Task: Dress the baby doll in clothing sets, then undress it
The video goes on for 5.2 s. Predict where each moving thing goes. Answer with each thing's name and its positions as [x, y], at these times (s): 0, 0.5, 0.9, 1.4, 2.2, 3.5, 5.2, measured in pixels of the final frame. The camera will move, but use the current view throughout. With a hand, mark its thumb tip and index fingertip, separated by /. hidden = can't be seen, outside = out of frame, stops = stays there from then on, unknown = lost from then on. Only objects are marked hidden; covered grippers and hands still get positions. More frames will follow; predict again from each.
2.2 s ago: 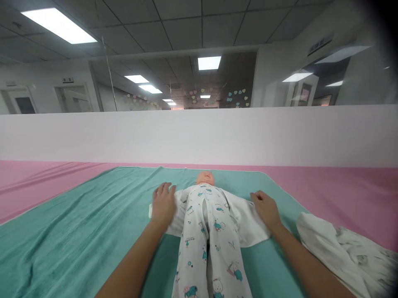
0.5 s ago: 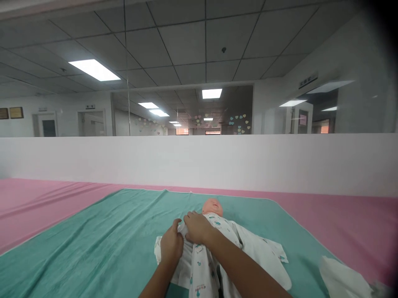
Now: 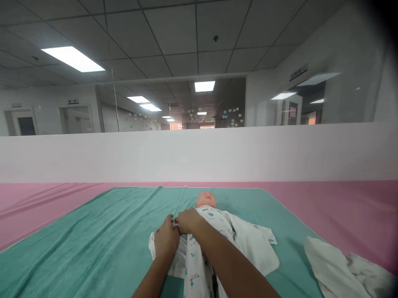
baby doll with white cloth body: [204, 217] [209, 213] [212, 212] [210, 218] [212, 218] [207, 216] [198, 220]
white baby shirt with teal print: [249, 243] [255, 237] [256, 237] [253, 240] [261, 245] [258, 241] [257, 243]
left hand: [175, 227]/[174, 217] [171, 225]/[173, 220] [171, 232]/[175, 218] [166, 228]/[168, 232] [167, 228]/[167, 236] [179, 225]/[182, 213] [228, 230]/[232, 220]
right hand: [179, 231]/[178, 226] [185, 223]/[185, 219] [186, 220]/[187, 214] [183, 231]/[185, 217] [253, 229]/[250, 222] [270, 217]/[274, 226] [278, 215]/[278, 223]

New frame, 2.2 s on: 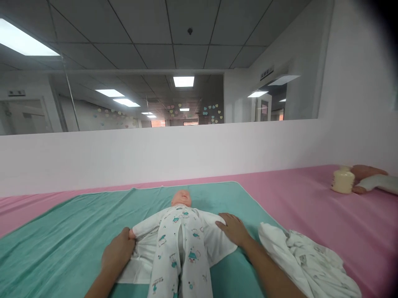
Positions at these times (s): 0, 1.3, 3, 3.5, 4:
baby doll with white cloth body: [179, 217] [173, 216] [162, 222] [161, 223] [157, 230]
white baby pants with teal print: [180, 252] [180, 252] [180, 252] [180, 252] outside
white baby shirt with teal print: [215, 238] [214, 233] [212, 236] [178, 231] [178, 231]
left hand: [131, 234]/[130, 243] [144, 229]/[149, 216] [195, 226]/[199, 215] [164, 235]/[160, 221] [159, 257]/[152, 232]
right hand: [217, 221]/[217, 215] [234, 208]/[237, 215] [240, 205]/[240, 212] [203, 231]/[203, 216] [186, 262]/[190, 227]

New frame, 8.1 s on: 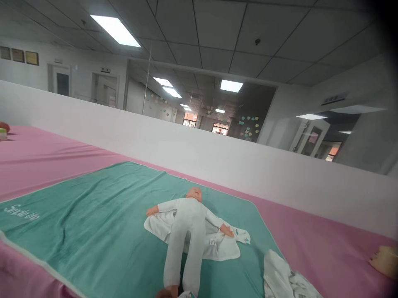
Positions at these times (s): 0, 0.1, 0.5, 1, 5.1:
white baby pants with teal print: hidden hidden hidden outside [153, 241]
white baby shirt with teal print: [216, 242] [216, 242] [216, 242] [216, 242] [193, 218]

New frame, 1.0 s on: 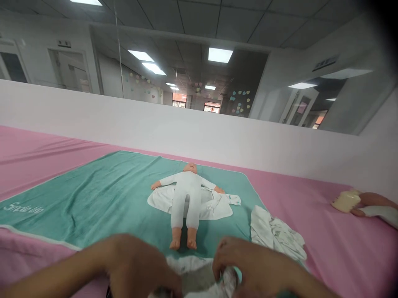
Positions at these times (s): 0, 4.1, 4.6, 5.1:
baby doll with white cloth body: [188, 185] hidden [139, 172] [139, 172]
white baby pants with teal print: [196, 277] [157, 216] [157, 216] hidden
white baby shirt with teal print: [211, 204] [190, 192] [200, 203] [195, 196]
left hand: [169, 294]/[169, 274] [151, 184]/[146, 177] [159, 183]/[160, 181] unknown

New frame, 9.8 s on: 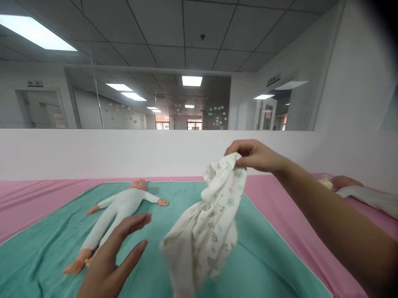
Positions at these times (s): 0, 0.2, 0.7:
cream baby pants with pale green print: [221, 207] [202, 213] [193, 142]
cream baby shirt: [183, 252] [147, 277] [147, 277]
left hand: [142, 241]/[144, 219] [183, 210]/[182, 176] [188, 118]/[186, 106]
right hand: [233, 165]/[230, 160] [206, 140]/[201, 136] [189, 86]/[183, 79]

